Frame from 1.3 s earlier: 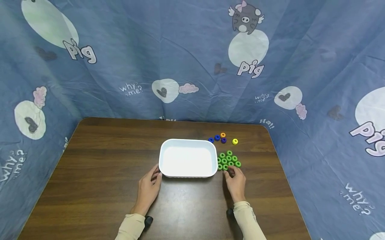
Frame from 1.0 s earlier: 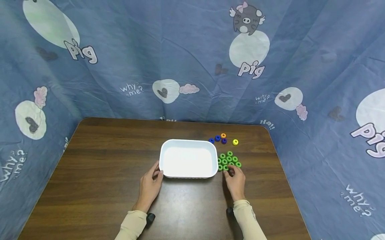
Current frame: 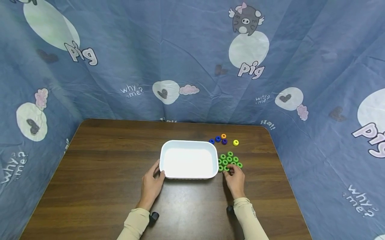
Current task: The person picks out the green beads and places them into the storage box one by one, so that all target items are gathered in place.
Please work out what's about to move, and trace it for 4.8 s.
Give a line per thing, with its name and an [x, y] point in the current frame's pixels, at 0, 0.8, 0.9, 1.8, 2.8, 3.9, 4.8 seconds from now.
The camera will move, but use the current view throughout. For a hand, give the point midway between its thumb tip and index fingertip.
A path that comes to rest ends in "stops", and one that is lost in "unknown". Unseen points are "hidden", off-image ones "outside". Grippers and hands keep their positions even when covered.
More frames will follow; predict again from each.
green bead: [226, 169] [226, 169] [226, 169] [222, 154] [204, 160] [199, 164] [197, 165]
right hand: [220, 168] [220, 167] [220, 167] [215, 153] [196, 159] [192, 165] [199, 155]

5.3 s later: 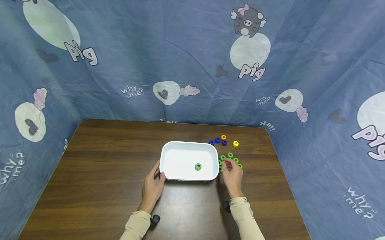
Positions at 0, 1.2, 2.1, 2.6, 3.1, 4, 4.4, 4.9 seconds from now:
green bead: [220, 169] [220, 169] [220, 169] [226, 167] [220, 158] [204, 164] [202, 166] [201, 166]
right hand: [218, 161] [214, 168] [213, 168] [219, 165] [214, 158] [198, 164] [196, 165] [195, 166]

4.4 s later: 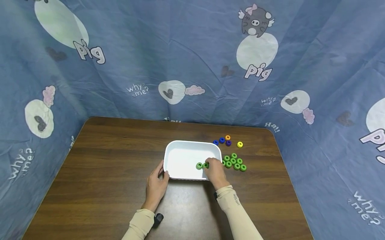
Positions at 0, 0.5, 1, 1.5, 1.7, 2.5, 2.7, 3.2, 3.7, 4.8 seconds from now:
right hand: [200, 165] [198, 165] [198, 165] [210, 154] [223, 154] [239, 166] stops

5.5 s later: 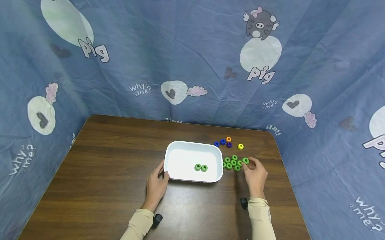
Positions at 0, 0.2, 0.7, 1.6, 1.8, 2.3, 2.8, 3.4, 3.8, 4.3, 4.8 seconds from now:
green bead: [245, 161] [243, 159] [229, 157] [210, 159] [207, 159] [203, 159] [202, 161] stops
right hand: [239, 160] [237, 158] [224, 157] [204, 158] [202, 159] [198, 159] [196, 161] stops

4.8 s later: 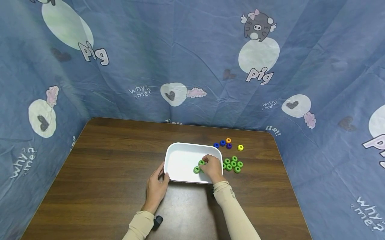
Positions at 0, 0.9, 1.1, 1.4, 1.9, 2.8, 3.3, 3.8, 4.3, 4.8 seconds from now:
green bead: [238, 170] [238, 170] [238, 170] [238, 170] [238, 170] [237, 169] [237, 169] [237, 169] [240, 165] [238, 158]
right hand: [196, 163] [220, 153] [229, 156] [234, 162] [233, 166] [231, 169] [231, 169] [231, 168] [233, 164] [231, 157]

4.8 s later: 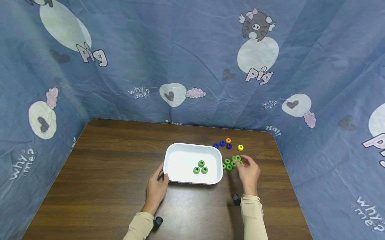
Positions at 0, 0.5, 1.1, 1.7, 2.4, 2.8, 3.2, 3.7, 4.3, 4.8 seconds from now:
green bead: [238, 158] [222, 160] [203, 161] [194, 162] [192, 164] stops
right hand: [231, 158] [215, 159] [196, 160] [187, 161] [186, 164] [186, 164] [186, 164] [199, 155] [226, 160] [224, 165]

